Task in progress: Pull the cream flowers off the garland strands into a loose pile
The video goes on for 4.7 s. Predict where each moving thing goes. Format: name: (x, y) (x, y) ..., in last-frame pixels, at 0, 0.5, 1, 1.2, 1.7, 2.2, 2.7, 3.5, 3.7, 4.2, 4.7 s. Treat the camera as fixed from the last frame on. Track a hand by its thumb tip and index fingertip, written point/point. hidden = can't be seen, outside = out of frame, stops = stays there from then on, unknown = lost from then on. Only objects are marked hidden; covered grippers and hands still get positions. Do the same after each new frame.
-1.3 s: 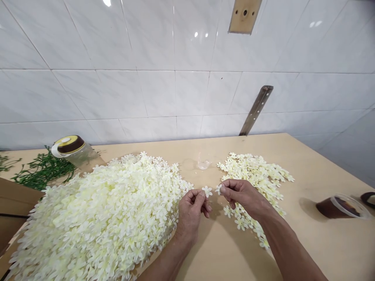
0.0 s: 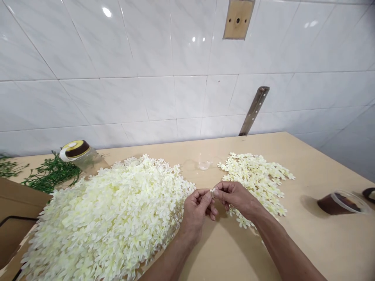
small cream flower cluster: (213, 192) (212, 194) (213, 200) (210, 196) (209, 192) (209, 193) (210, 194) (209, 192) (209, 194) (214, 193) (211, 193)
right hand: (214, 192)/(216, 198) (211, 192)/(219, 201) (212, 196)/(219, 207) (216, 199)/(221, 205) (223, 186)/(230, 197) (223, 183)/(229, 196) (224, 181)/(231, 195) (206, 180)/(208, 189) (209, 190)/(211, 198) (213, 188)/(220, 199) (212, 192)/(217, 200)

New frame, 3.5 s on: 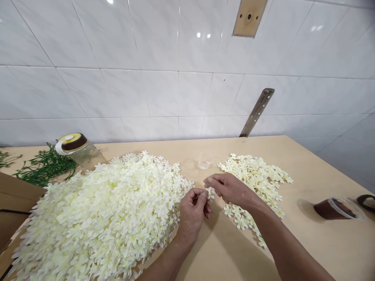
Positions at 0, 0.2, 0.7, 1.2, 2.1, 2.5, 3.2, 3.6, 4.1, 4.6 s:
small cream flower cluster: (210, 193) (209, 194) (214, 194) (211, 194) (213, 198) (210, 195) (206, 184) hidden hidden hidden
left hand: (208, 192)/(208, 198) (207, 192)/(206, 198) (206, 191)/(206, 199) (209, 193)/(208, 197) (210, 194)/(211, 202) (204, 191)/(205, 197) (210, 195)/(210, 200) (218, 208)/(219, 215) (220, 209)/(222, 211) (223, 208)/(222, 212)
right hand: (207, 181)/(208, 190) (209, 191)/(210, 199) (214, 189)/(220, 200) (213, 193)/(216, 201) (212, 194)/(220, 205) (214, 194)/(220, 205) (206, 182)/(212, 193) (191, 180)/(189, 174) (237, 187)/(236, 189) (235, 202)/(231, 197)

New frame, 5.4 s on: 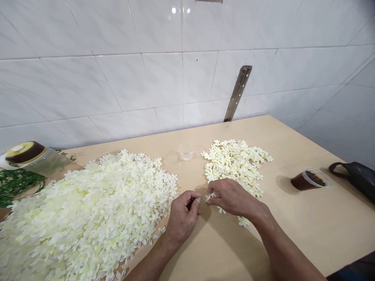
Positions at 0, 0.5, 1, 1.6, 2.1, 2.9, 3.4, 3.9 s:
small cream flower cluster: (210, 197) (200, 192) (195, 188) (193, 188) (192, 190) (190, 188) (193, 186) (189, 190)
left hand: (200, 199)/(202, 202) (199, 192)/(200, 199) (194, 188)/(196, 195) (194, 187)/(197, 198) (190, 186)/(194, 198) (190, 187)/(194, 196) (189, 187)/(195, 193) (187, 187)/(192, 196)
right hand: (213, 198)/(213, 197) (204, 194)/(204, 192) (197, 194)/(191, 185) (196, 192)/(192, 189) (194, 191)/(195, 199) (195, 192)/(185, 182) (197, 187)/(194, 193) (190, 194)/(184, 191)

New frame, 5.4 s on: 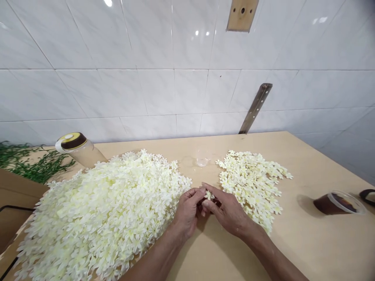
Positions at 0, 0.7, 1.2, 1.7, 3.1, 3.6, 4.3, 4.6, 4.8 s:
small cream flower cluster: (209, 195) (211, 196) (213, 196) (209, 188) (208, 192) (211, 192) (217, 193) (216, 196) (216, 197)
left hand: (204, 188)/(205, 201) (208, 189)/(211, 203) (213, 194)/(211, 204) (205, 189)/(207, 199) (207, 190)/(207, 196) (205, 189)/(208, 196) (207, 190)/(208, 197) (213, 194)/(214, 198) (215, 195)/(215, 199)
right hand: (207, 199)/(201, 186) (211, 198)/(205, 205) (215, 205)/(205, 184) (215, 192)/(208, 185) (214, 192)/(210, 197) (216, 188)/(211, 192) (219, 185)/(212, 187) (217, 187)/(218, 198) (216, 187)/(217, 199)

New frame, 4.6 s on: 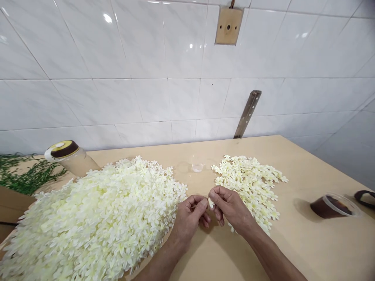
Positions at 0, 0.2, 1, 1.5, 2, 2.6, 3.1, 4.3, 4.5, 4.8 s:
small cream flower cluster: (211, 203) (210, 204) (206, 201) (205, 200) (208, 203) (206, 197) (204, 200) (203, 201) (203, 203) (205, 201)
right hand: (211, 193)/(213, 205) (210, 193)/(211, 206) (209, 197)/(210, 207) (204, 204)/(199, 201) (209, 194)/(215, 214) (209, 202)/(203, 193) (208, 202)/(210, 210) (209, 204)/(200, 203) (208, 205)/(207, 214) (209, 204)/(212, 211)

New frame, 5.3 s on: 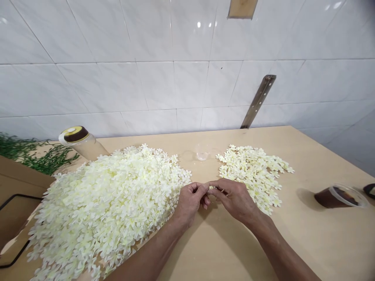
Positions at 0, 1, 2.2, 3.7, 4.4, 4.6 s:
left hand: (210, 184)/(210, 194) (208, 184)/(208, 196) (205, 185)/(203, 187) (209, 186)/(208, 183) (204, 181)/(205, 191) (205, 181)/(206, 191)
right hand: (212, 189)/(207, 189) (210, 190)/(219, 201) (214, 182)/(212, 188) (215, 180)/(217, 191) (209, 188)/(208, 177) (212, 186)/(207, 181)

